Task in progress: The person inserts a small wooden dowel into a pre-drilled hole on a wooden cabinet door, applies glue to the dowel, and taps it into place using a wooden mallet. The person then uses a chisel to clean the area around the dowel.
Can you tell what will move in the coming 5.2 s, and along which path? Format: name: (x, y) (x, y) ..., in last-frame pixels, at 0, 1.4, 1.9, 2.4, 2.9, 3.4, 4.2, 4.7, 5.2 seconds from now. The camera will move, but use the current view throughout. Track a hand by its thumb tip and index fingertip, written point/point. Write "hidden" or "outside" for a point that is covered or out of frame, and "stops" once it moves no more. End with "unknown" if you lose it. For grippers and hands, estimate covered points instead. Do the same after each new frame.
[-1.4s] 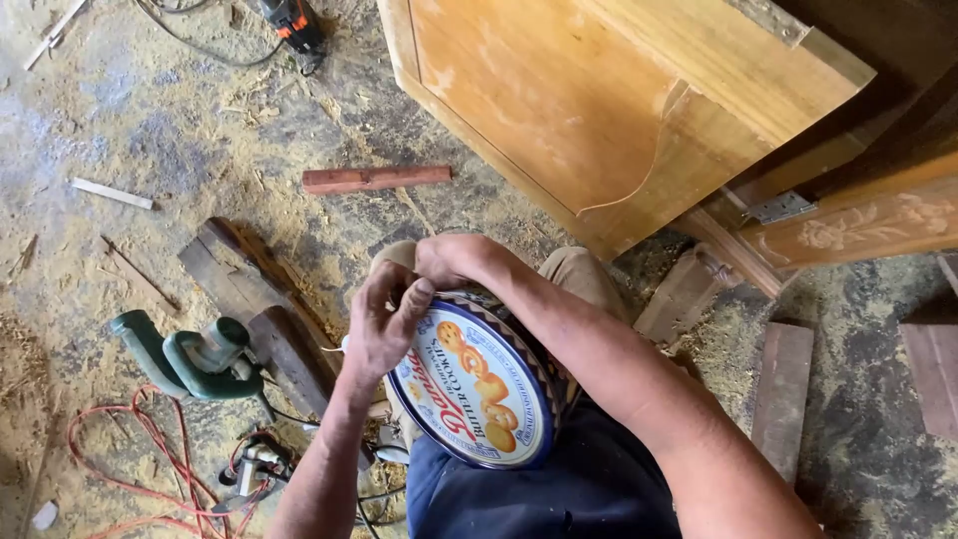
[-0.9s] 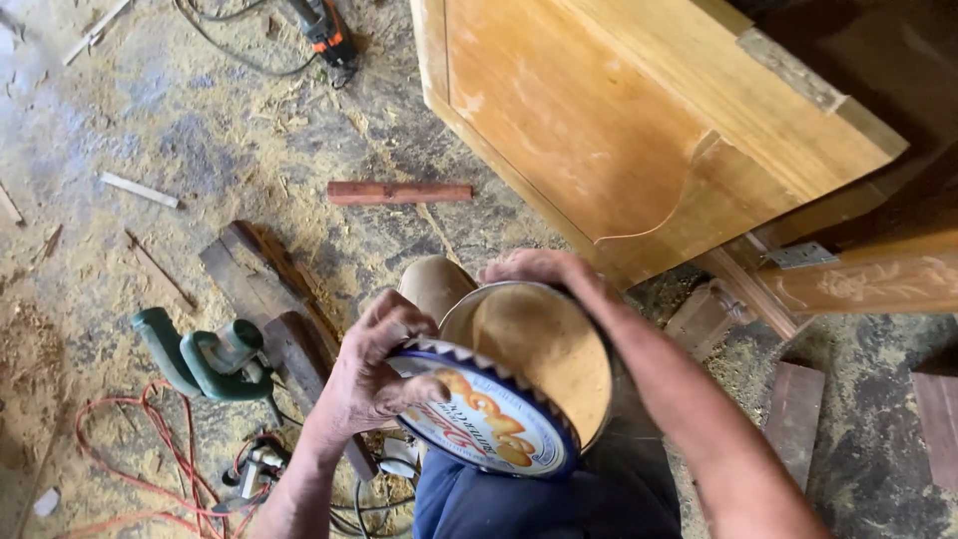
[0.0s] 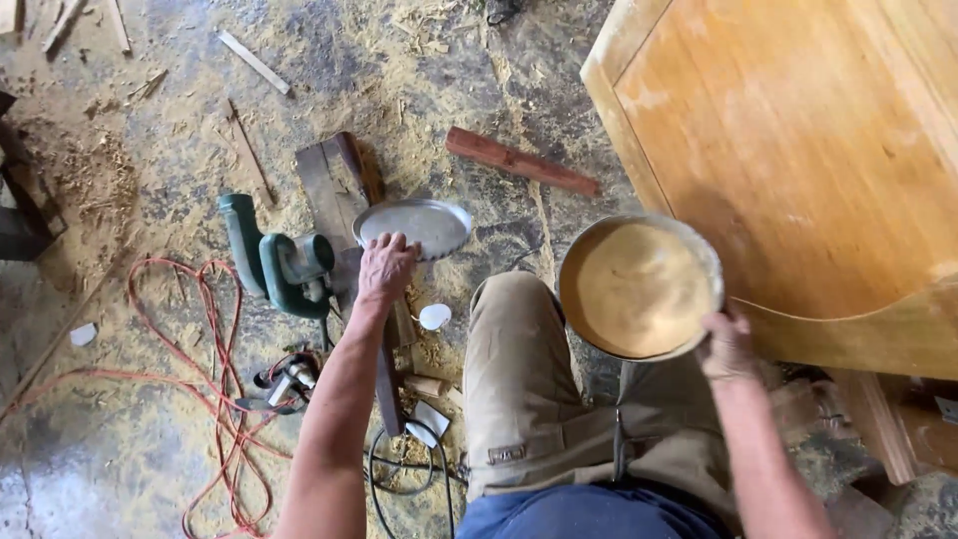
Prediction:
round cookie tin lid: (413, 229) (467, 259) stops
round tin of wood powder: (641, 287) (607, 295) stops
light wooden cabinet door: (801, 165) (801, 165) (692, 108) (662, 116) (670, 114) (669, 115) (674, 118) stops
left hand: (413, 252)/(413, 252) (553, 302)/(549, 300) outside outside outside (939, 374)/outside outside outside outside
right hand: (700, 321)/(708, 290) outside outside outside outside outside outside outside outside

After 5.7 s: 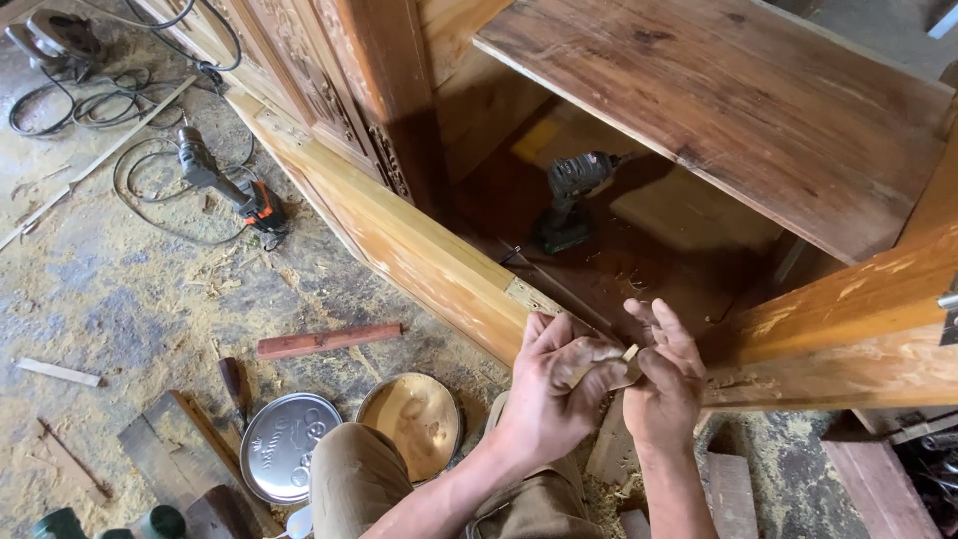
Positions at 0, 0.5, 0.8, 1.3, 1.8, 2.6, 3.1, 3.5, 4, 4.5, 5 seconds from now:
small wooden dowel: (630, 353) (590, 367) (587, 359) (582, 346) (577, 333) hidden hidden hidden hidden hidden hidden
left hand: (629, 371)/(627, 363) (584, 383)/(595, 382) (572, 349)/(564, 351) (569, 345)/(560, 342) (581, 346)/(563, 334) (560, 355)/(572, 339) (570, 350)/(563, 348) (581, 349)/(572, 333) stops
right hand: (646, 358)/(659, 303) (628, 353)/(635, 307) (617, 347)/(630, 303) (604, 348)/(616, 309) (596, 353)/(590, 334) (593, 359)/(600, 321) (598, 352)/(591, 326) (599, 349)/(599, 322) (600, 348)/(611, 318) stops

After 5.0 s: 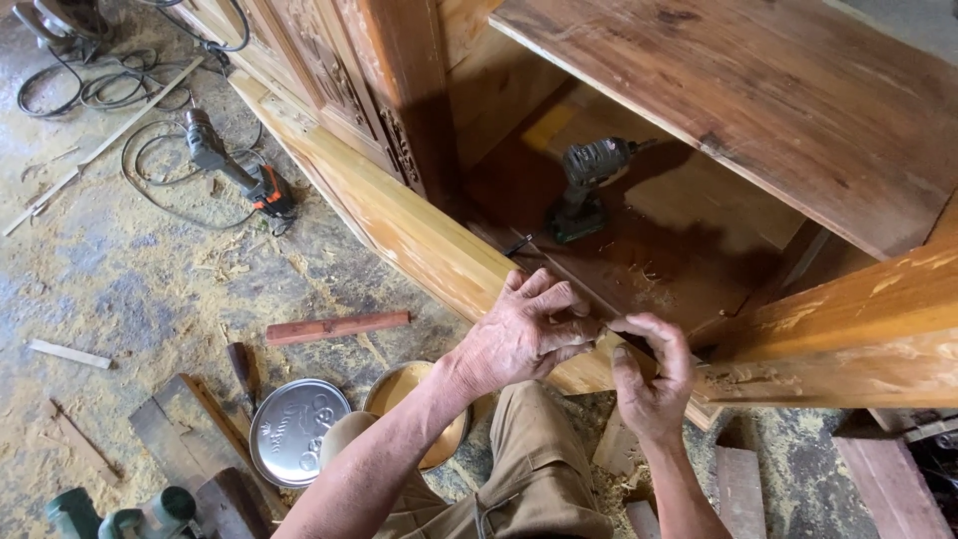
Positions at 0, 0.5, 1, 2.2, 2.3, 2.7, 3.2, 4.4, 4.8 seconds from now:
left hand: (595, 347)/(595, 333) (577, 348)/(607, 329) (551, 347)/(600, 323) (570, 371)/(613, 326) (568, 367)/(612, 325) (572, 353)/(611, 329) (566, 371)/(602, 319) (551, 397)/(599, 340) (550, 369)/(595, 330)
right hand: (618, 347)/(630, 318) (595, 360)/(624, 319) (587, 351)/(623, 311) (593, 351)/(635, 313) (591, 352)/(634, 313) (586, 356)/(632, 312) (594, 349)/(636, 312) (602, 365)/(650, 329) (598, 358)/(646, 328)

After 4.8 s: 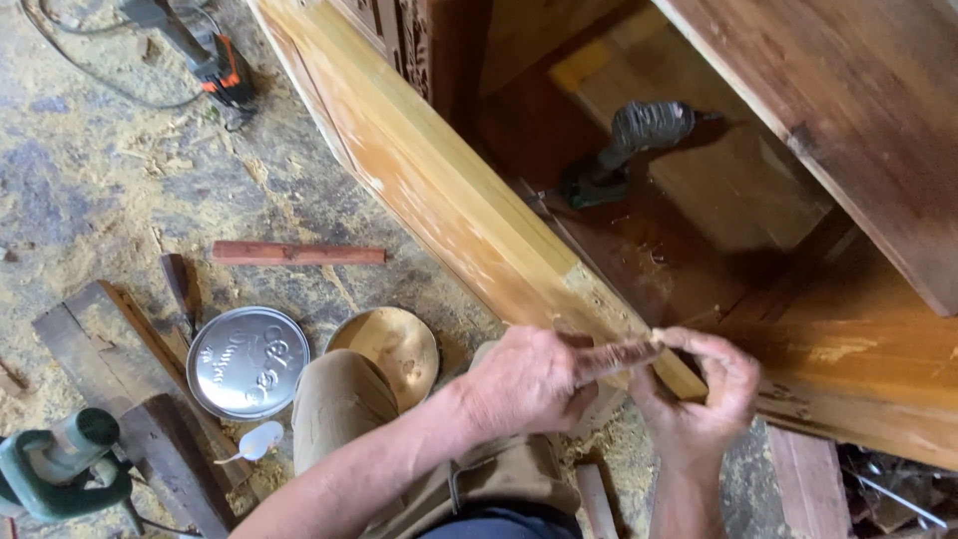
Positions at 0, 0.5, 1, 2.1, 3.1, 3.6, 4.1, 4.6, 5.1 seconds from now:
light wooden cabinet door: (442, 187) (470, 199) (441, 226) (471, 291) (442, 268) (438, 264) (430, 260) (442, 235) (448, 228)
small wooden dowel: (653, 338) (659, 334) (616, 364) (588, 423) (593, 406) (595, 409) hidden hidden hidden
left hand: (586, 367)/(652, 335) (593, 367)/(624, 342) (544, 397)/(611, 370) (558, 455)/(590, 430) (563, 452)/(595, 415) (552, 436)/(609, 419) (551, 432)/(608, 408) (564, 412)/(616, 383) (582, 411)/(631, 366)
right hand: (634, 356)/(706, 337) (637, 347)/(726, 322) (602, 385)/(675, 358) (568, 442)/(643, 419) (576, 428)/(632, 410) (571, 426)/(621, 412) (575, 417)/(600, 402) (594, 389)/(615, 372) (611, 373)/(631, 353)

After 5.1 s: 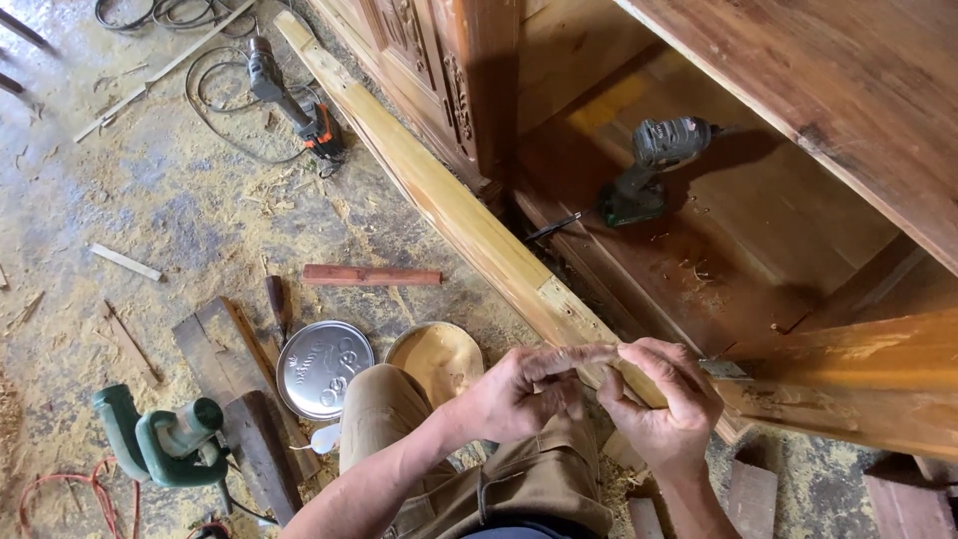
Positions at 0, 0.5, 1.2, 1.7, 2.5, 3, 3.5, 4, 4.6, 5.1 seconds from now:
light wooden cabinet door: (461, 228) (460, 223) (472, 233) (475, 233) (474, 231) (516, 243) (509, 233) (503, 223) (485, 234) (493, 231)
small wooden dowel: hidden (612, 353) (620, 342) (621, 344) (627, 343) (643, 358) (658, 372) (673, 386) (643, 387) (642, 387)
white glue bottle: (326, 437) (326, 437) (326, 437) (326, 437) (326, 437) (326, 437) (326, 437) (327, 413) (480, 438) (533, 439)
left hand: (569, 396)/(612, 352) (570, 403)/(615, 359) (571, 386)/(618, 342) (576, 382)/(621, 346) (576, 385)/(619, 350) (442, 445)/(444, 397) (355, 450)/(321, 456) (347, 414)/(328, 409) (486, 479)/(485, 401) (535, 473)/(551, 399)
right hand: (612, 370)/(625, 348) (609, 369)/(625, 350) (612, 355)/(634, 336) (610, 351)/(641, 336) (613, 354)/(638, 330) (661, 374)/(674, 355) unknown

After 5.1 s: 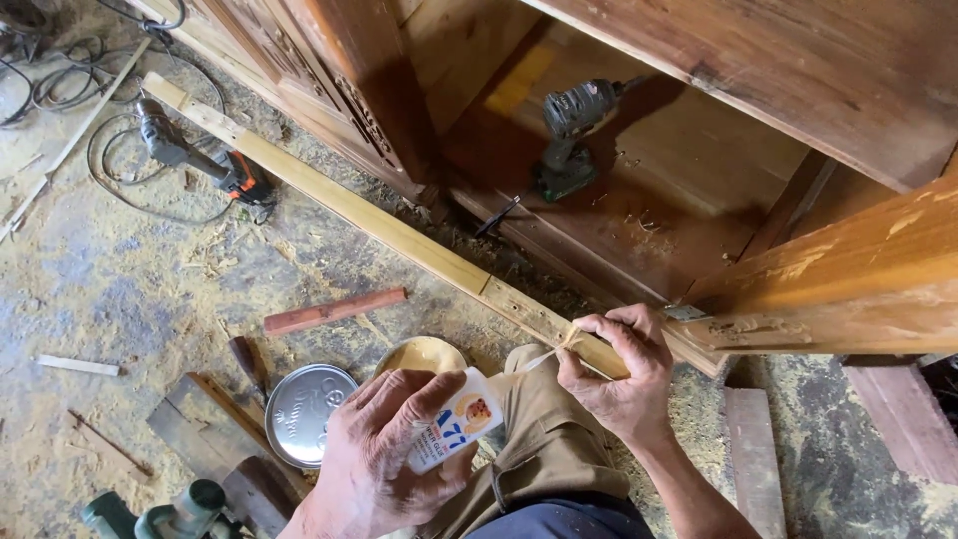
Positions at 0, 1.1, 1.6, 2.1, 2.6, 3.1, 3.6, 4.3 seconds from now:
left hand: (472, 451)/(464, 377) (459, 450)/(451, 377) (457, 452)/(449, 377) (456, 438)/(448, 368) (455, 441)/(447, 368) (452, 447)/(445, 373) (451, 455)/(444, 377) (457, 442)/(450, 365)

